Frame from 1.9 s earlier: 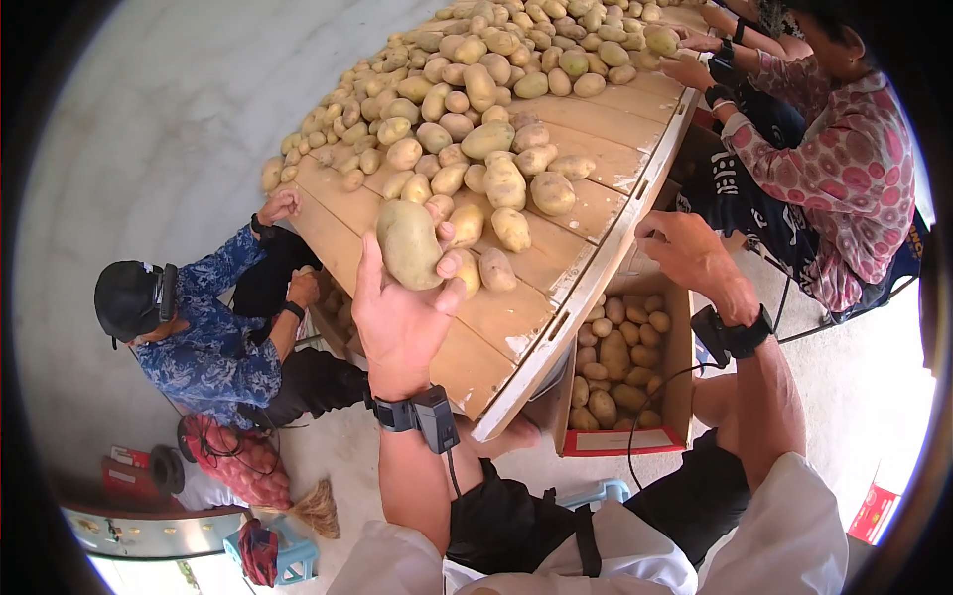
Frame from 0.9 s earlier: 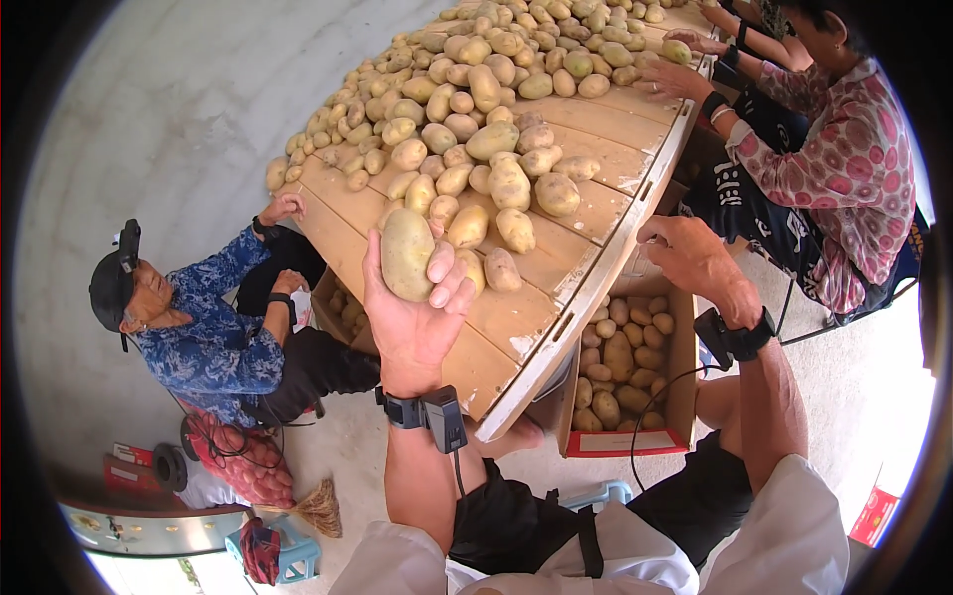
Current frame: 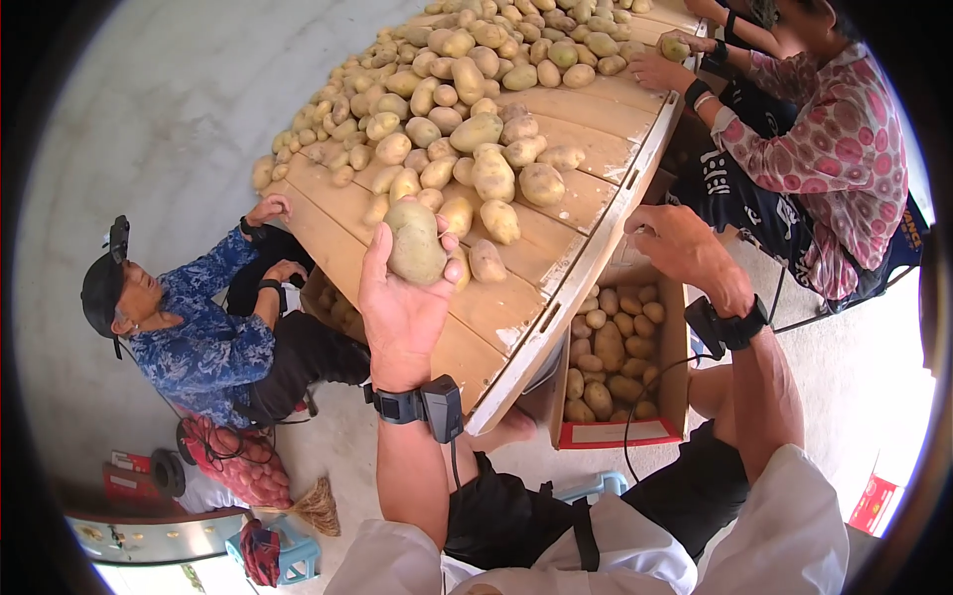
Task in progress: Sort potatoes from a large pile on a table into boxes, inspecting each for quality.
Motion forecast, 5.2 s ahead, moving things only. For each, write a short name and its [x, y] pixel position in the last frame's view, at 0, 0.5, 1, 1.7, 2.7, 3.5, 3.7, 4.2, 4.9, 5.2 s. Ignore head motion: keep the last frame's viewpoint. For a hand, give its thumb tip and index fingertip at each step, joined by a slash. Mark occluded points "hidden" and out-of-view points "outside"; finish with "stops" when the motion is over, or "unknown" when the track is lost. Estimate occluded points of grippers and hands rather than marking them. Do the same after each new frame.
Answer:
large greenish potato: [414, 242] [490, 239] [527, 250] [539, 258] [620, 294] hidden hidden hidden hidden hidden
pinkish-brown potato: [487, 262] [487, 262] [487, 262] [487, 262] [487, 262] [479, 253] [479, 255] [490, 283] [437, 250] [431, 247]
smooth yellow oval potato: [459, 268] [459, 268] [459, 268] [459, 268] [459, 268] [457, 263] [448, 251] [461, 265] [471, 283] [471, 283]
left hand: [375, 227]/[409, 197] [488, 244]/[479, 198] [553, 277]/[522, 202] [559, 290]/[539, 212] [480, 228]/[466, 193] [490, 263]/[459, 239] [505, 261]/[466, 246] [505, 297]/[483, 271] [437, 254]/[439, 227] [418, 244]/[433, 217]
right hand: [638, 237]/[632, 231] [574, 283]/[560, 270] [565, 261]/[542, 250] [568, 235]/[549, 240] [622, 306]/[611, 276] [632, 238]/[628, 230] [627, 244]/[626, 234] [626, 249]/[623, 244] [617, 256]/[616, 250] [617, 259]/[615, 252]

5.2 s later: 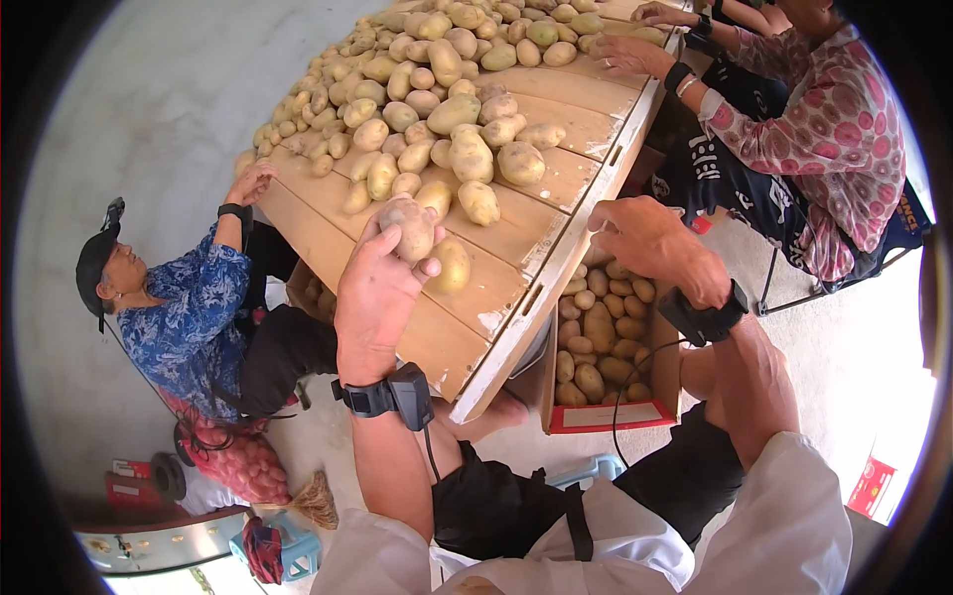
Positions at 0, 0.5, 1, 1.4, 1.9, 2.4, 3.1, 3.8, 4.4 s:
pinkish-brown potato: [408, 231] [411, 238] [512, 249] [562, 229] [597, 256] [601, 271] [626, 300] hidden hidden
left hand: [391, 227]/[408, 199] [395, 216]/[427, 204] [486, 207]/[517, 201] [478, 206]/[500, 189] [403, 193]/[423, 180] [389, 194]/[407, 180] [375, 196]/[392, 181] [369, 204]/[382, 193] [451, 257]/[428, 252]
right hand: [602, 237]/[600, 230] [591, 223]/[592, 213] [524, 270]/[519, 233] [538, 205]/[511, 208] [594, 276]/[578, 250] [601, 292]/[583, 262] [636, 318]/[614, 299] [635, 251]/[636, 248] [628, 228]/[624, 225]

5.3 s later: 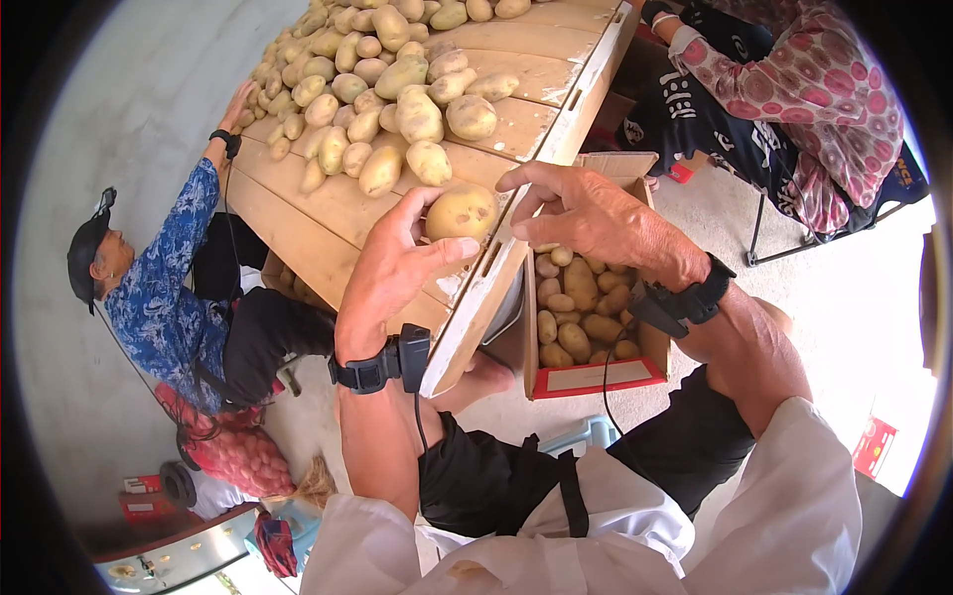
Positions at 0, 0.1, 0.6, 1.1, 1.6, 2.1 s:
smooth yellow oval potato: [462, 216] [473, 215] [482, 202] [484, 185] [484, 195] [531, 175]
left hand: [475, 243]/[456, 200] [485, 244]/[469, 199] [478, 240]/[470, 173] [476, 215]/[461, 166] [490, 219]/[468, 163] [475, 197]/[466, 152]
right hand: [524, 227]/[509, 193] [510, 237]/[502, 198] [511, 183]/[494, 187] [514, 185]/[492, 168] [505, 210]/[485, 167] [536, 173]/[515, 139]

